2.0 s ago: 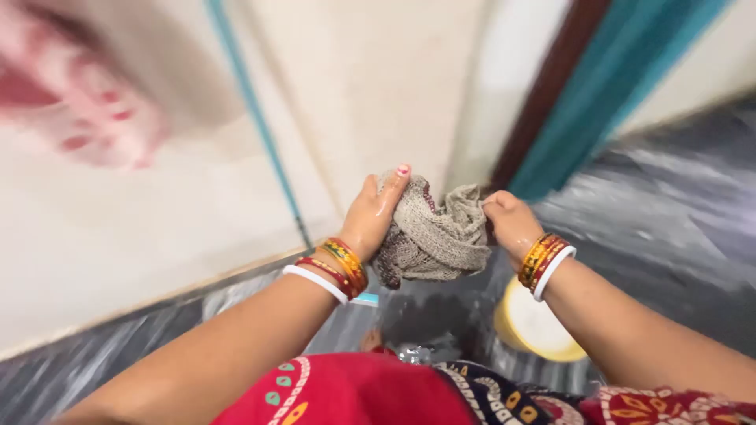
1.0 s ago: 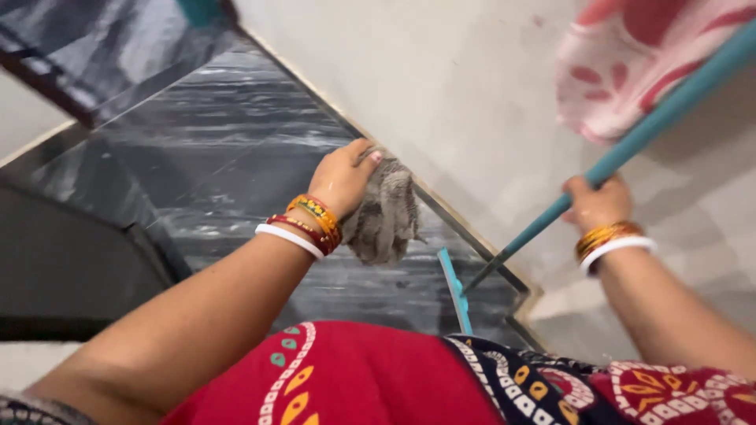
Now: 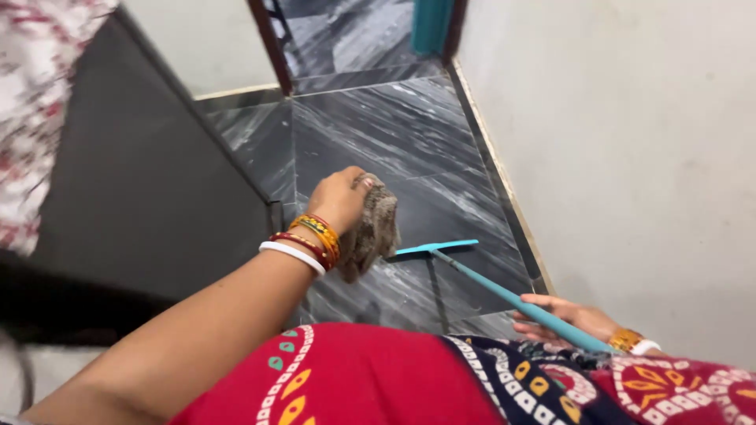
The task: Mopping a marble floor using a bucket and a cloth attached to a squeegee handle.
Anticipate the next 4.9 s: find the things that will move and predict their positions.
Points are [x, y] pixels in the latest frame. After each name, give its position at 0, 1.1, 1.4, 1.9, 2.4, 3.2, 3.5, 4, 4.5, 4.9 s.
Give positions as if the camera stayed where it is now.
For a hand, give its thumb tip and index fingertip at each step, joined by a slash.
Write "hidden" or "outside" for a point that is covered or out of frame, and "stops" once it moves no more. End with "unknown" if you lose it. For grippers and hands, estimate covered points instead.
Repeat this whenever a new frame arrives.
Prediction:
grey-beige mop cloth: [372, 229] [331, 41] outside outside outside outside outside outside outside outside
turquoise long-handled floor squeegee: [510, 299] [424, 8] outside outside outside outside outside outside outside outside
left hand: [370, 180]/[366, 176] [320, 1]/[311, 6] outside outside outside outside outside outside outside outside
right hand: [539, 318]/[514, 296] [467, 94]/[467, 93] [447, 34]/[453, 43] outside outside outside outside outside outside outside

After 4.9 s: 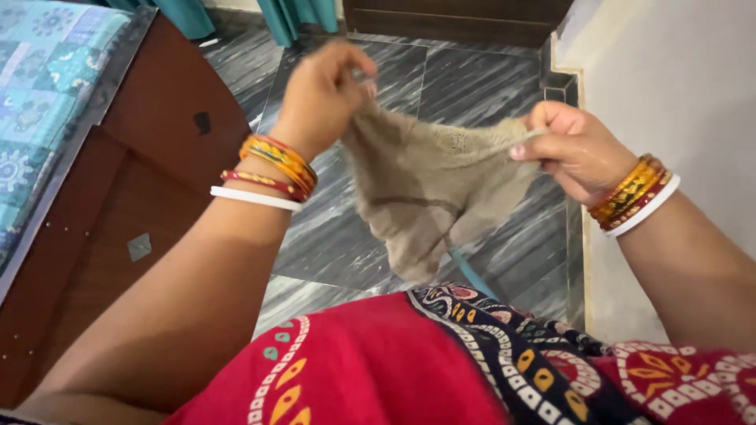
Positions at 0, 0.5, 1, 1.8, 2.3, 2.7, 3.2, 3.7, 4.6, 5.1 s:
grey-beige mop cloth: [431, 183] [427, 163] [361, 143] [396, 175] [376, 97] [451, 120] [429, 205] [416, 170] [294, 30] [207, 16]
turquoise long-handled floor squeegee: [472, 276] [472, 276] [472, 276] [472, 276] [472, 276] [472, 276] [477, 278] [491, 217] outside outside
left hand: [373, 94]/[369, 72] [423, 86]/[428, 61] [308, 16]/[294, 4] [259, 131]/[248, 145] [246, 23]/[212, 28] [347, 165]/[323, 167] [370, 267]/[366, 244] [378, 225]/[375, 207] outside outside
right hand: [521, 149]/[546, 139] [449, 62]/[455, 42] [461, 166]/[462, 150] [514, 115]/[557, 130] outside [611, 124]/[611, 118] [499, 334]/[497, 331] [533, 268]/[543, 270] outside outside

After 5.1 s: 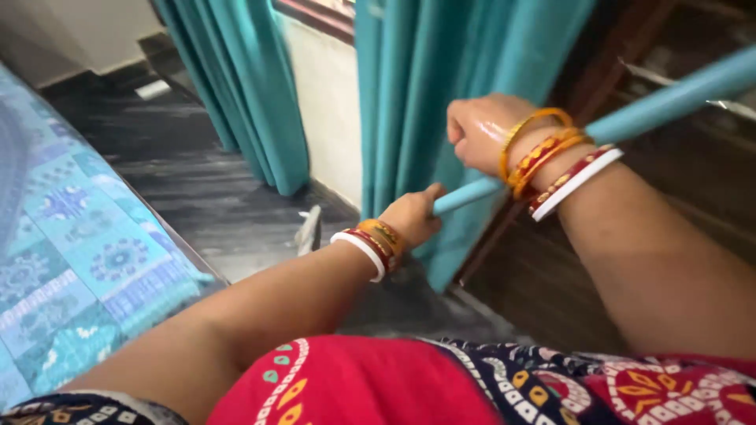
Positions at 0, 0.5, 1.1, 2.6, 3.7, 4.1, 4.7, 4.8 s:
grey-beige mop cloth: [310, 231] [285, 211] [202, 159] [96, 53] [117, 99] stops
turquoise long-handled floor squeegee: [463, 196] [238, 47] outside outside hidden hidden outside outside
shallow white rectangular box: [152, 90] [152, 90] [152, 90] [152, 90] [152, 90] [150, 82] outside outside
left hand: [436, 220]/[444, 196] [247, 11]/outside outside outside unknown
right hand: [465, 149]/[466, 152] [303, 57]/[299, 57] outside outside [182, 105]/[182, 105] [155, 90]/[156, 90] outside outside

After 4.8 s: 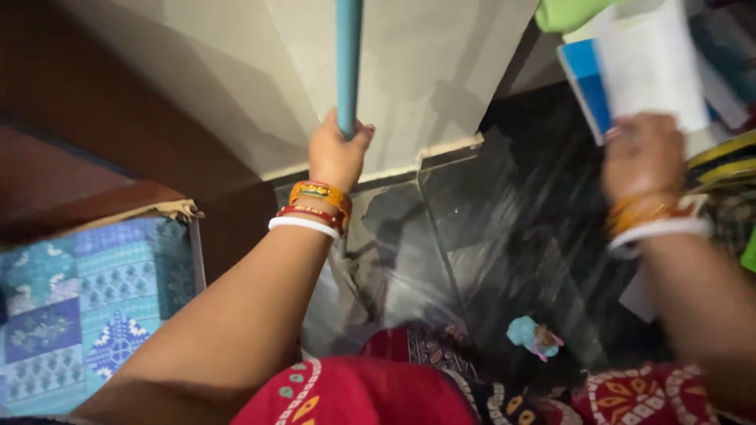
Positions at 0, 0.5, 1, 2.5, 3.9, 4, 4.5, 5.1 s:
grey-beige mop cloth: [358, 260] [358, 260] [338, 304] [351, 305] [339, 341] [326, 324] [315, 300] [318, 185]
turquoise long-handled floor squeegee: [346, 124] [446, 150] [507, 203] outside outside outside [467, 323] [442, 65]
left hand: [371, 131]/[357, 134] [451, 185]/[444, 163] [485, 234]/[487, 232] [423, 366]/[424, 336] [433, 404]/[425, 377] [435, 378]/[426, 350] [463, 307]/[449, 282] [449, 103]/[432, 100]
right hand: [613, 137]/[618, 129] [665, 42]/outside unknown

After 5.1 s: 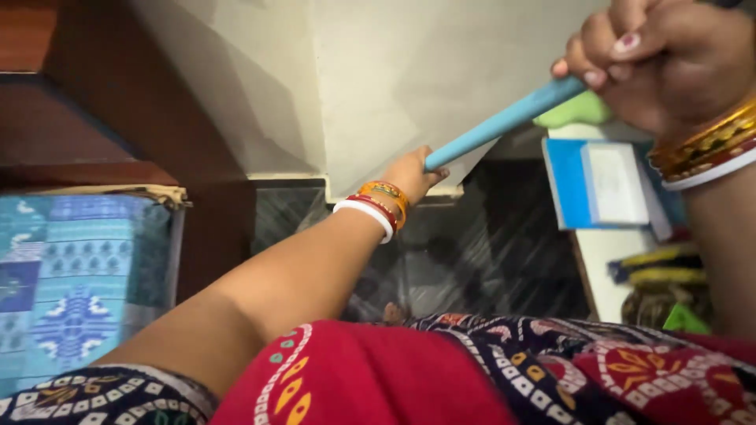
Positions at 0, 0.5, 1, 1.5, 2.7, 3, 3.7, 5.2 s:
grey-beige mop cloth: [313, 216] [318, 195] [291, 258] hidden outside outside outside outside
turquoise long-handled floor squeegee: [449, 152] [436, 131] [418, 203] [511, 382] outside outside hidden outside
left hand: [445, 172]/[430, 165] [431, 153]/[411, 153] [410, 212]/[393, 208] [490, 340]/[481, 323] outside outside outside outside
right hand: [620, 44]/[648, 65] [584, 31]/[602, 36] [561, 141]/[575, 148] outside outside outside unknown

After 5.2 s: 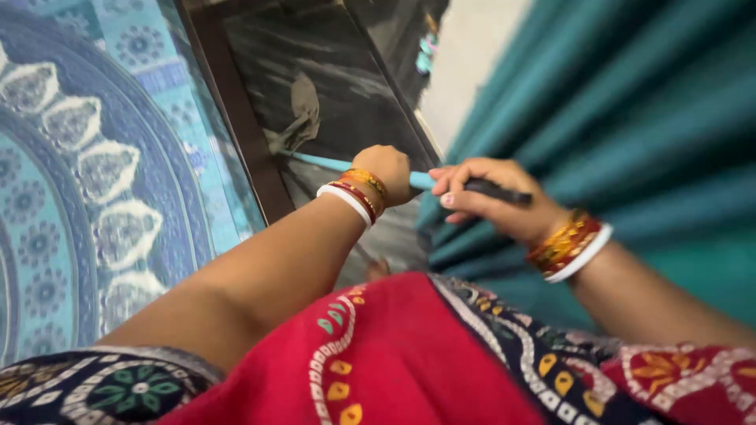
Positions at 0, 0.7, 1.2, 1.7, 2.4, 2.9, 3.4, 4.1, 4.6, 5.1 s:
grey-beige mop cloth: [301, 118] [341, 228] [315, 156] [459, 360] outside [448, 311] outside outside outside outside
turquoise long-handled floor squeegee: [413, 179] [459, 273] [411, 207] [628, 407] outside [530, 354] outside outside outside outside
left hand: [418, 185]/[398, 180] [445, 261]/[439, 253] [404, 205]/[400, 198] [596, 367]/[574, 345] outside [497, 322]/[496, 302] outside outside outside outside
right hand: [454, 196]/[455, 198] [524, 339]/[535, 342] [451, 248]/[458, 248] outside outside outside outside outside outside outside

